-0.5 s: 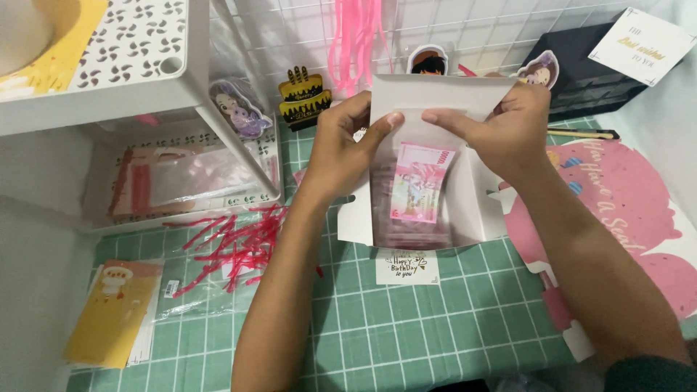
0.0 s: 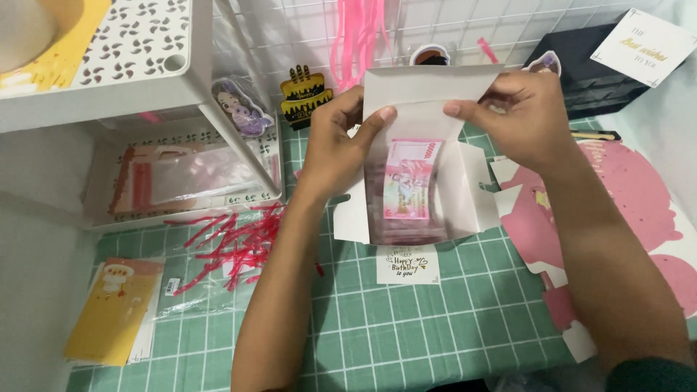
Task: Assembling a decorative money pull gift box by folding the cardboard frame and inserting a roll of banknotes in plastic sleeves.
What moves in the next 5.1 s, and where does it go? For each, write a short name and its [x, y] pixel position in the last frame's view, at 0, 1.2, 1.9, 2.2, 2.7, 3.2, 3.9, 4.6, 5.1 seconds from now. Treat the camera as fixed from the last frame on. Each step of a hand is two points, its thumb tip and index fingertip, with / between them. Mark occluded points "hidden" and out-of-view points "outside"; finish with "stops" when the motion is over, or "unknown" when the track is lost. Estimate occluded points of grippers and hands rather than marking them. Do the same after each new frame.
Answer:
black cardboard gift box with white interior: [419, 176] [420, 177] [425, 194] [426, 198] [430, 202] [427, 202] stops
yellow and black birthday cake topper: hidden hidden hidden hidden [414, 127] [420, 119] [425, 108] [449, 46] [452, 42]
pink banknotes in plastic sleeves: [409, 187] [409, 187] [409, 187] [409, 187] [409, 187] hidden hidden [423, 163] [426, 164]
small red tape backing strip: [487, 50] [471, 56] [479, 97] [477, 94] [475, 89] [472, 84] [483, 90] [531, 44] [539, 41]
left hand: [390, 107]/[395, 105] [405, 120]/[400, 110] [390, 152]/[401, 136] [385, 154]/[396, 136] [379, 174]/[393, 153] [354, 174]/[365, 164] [426, 200]/[409, 96] [386, 191]/[394, 119] [382, 166]/[395, 124]
right hand: [447, 107]/[479, 115] [448, 135]/[445, 100] [436, 135]/[426, 109] [424, 134]/[420, 129] [417, 137]/[420, 99] [434, 118]/[434, 112] [436, 121]/[420, 104] [463, 60]/[496, 47] [466, 51]/[495, 49]

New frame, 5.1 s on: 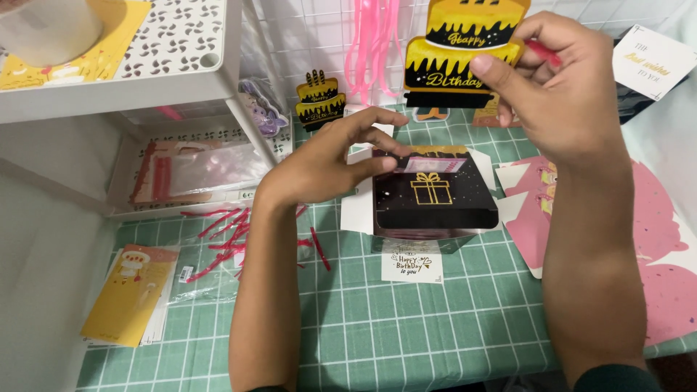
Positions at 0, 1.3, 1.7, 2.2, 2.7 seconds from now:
black cardboard gift box with white interior: [430, 200] [432, 209] [431, 210] [432, 212] [434, 214]
yellow and black birthday cake topper: [462, 52] [452, 60] [440, 92] [443, 107] [437, 124]
pink banknotes in plastic sleeves: [433, 166] [415, 207] [415, 226] [423, 214] [426, 214]
small red tape backing strip: [542, 52] [527, 57] [504, 67] [501, 92] [491, 113]
left hand: [393, 165]/[406, 126] [390, 178]/[370, 135] [393, 201]/[374, 150] [401, 182]/[378, 147] [409, 179]/[401, 152]
right hand: [474, 61]/[501, 59] [466, 71]/[493, 67] [454, 106]/[447, 94] [457, 125]/[448, 115] [442, 154]/[446, 138]

